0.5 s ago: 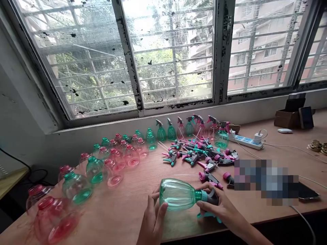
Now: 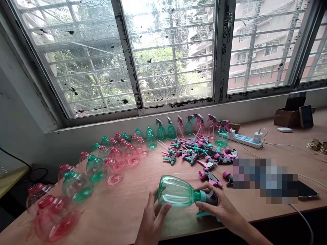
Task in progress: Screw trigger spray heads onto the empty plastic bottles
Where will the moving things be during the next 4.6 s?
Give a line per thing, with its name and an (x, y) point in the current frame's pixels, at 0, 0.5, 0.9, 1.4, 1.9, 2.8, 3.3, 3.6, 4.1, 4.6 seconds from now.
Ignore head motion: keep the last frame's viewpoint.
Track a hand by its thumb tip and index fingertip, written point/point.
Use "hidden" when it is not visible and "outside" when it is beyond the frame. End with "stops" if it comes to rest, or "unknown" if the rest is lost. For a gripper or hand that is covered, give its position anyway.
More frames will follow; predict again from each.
left hand: (168, 200)/(165, 185) (166, 200)/(163, 183) (169, 201)/(166, 189) (167, 200)/(166, 187) (165, 198)/(165, 187) (168, 200)/(164, 184) (169, 201)/(165, 188) (172, 206)/(164, 189) (173, 206)/(164, 186) (172, 203)/(164, 184)

